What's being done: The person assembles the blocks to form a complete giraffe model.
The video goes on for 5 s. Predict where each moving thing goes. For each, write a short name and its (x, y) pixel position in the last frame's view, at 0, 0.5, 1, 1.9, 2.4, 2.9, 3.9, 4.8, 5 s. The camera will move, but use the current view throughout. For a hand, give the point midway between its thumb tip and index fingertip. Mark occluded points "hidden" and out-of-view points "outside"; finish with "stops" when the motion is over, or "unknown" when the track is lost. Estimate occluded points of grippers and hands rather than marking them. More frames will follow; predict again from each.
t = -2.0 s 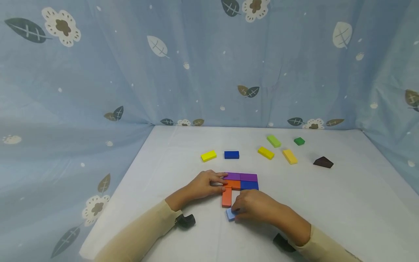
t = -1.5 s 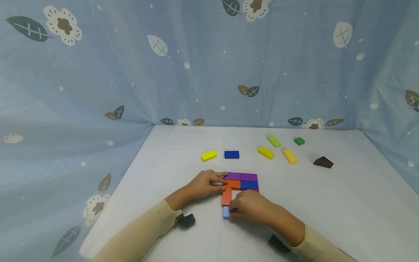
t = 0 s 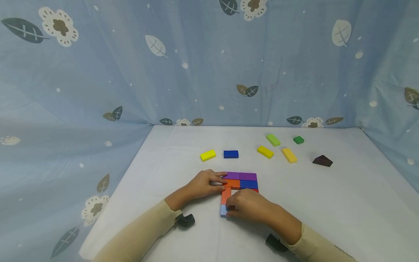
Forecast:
pale orange-yellow rectangular block: (289, 155) (289, 155) (289, 155) (289, 155) (289, 155) (288, 156) (283, 167) (270, 175) (267, 176)
right hand: (226, 217) (226, 216) (237, 210) (261, 190) (280, 169) (287, 156) (282, 170) (267, 178) (264, 180)

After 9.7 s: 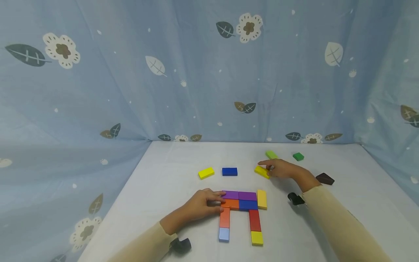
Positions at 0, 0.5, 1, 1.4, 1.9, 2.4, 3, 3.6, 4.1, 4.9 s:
yellow rectangular block: (263, 172) (262, 173) (263, 174) (261, 177) (261, 179) (261, 180) stops
right hand: (264, 171) (262, 172) (262, 173) (261, 176) (261, 179) (261, 179) (260, 180) (260, 181) (259, 181) (268, 166)

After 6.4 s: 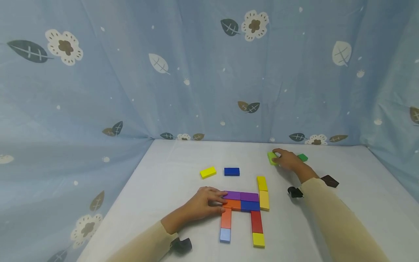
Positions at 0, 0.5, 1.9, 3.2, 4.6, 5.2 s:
light green rectangular block: (272, 159) (269, 160) (261, 166) (259, 169) hidden hidden
right hand: (273, 156) (269, 159) (260, 165) (259, 168) (246, 166) (231, 171)

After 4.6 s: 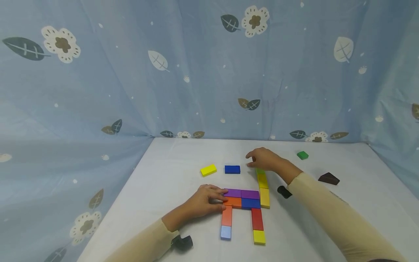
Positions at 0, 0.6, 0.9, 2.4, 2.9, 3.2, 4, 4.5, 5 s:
dark blue rectangular block: (232, 170) (231, 169) (232, 166) (256, 154) stops
right hand: (246, 164) (232, 169) (232, 165) (255, 152) (258, 153) stops

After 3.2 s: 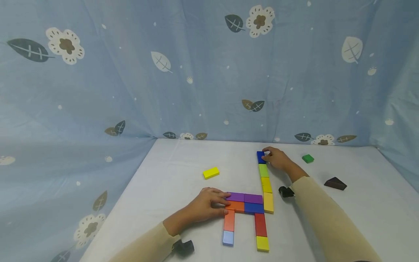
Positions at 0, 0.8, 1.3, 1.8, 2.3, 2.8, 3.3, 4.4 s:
small dark green block: (308, 159) (308, 159) (308, 159) (308, 159) (308, 159) (308, 158) (308, 157) (294, 150)
right hand: (262, 155) (263, 155) (263, 156) (263, 156) (265, 156) (289, 158) (306, 158) (297, 152)

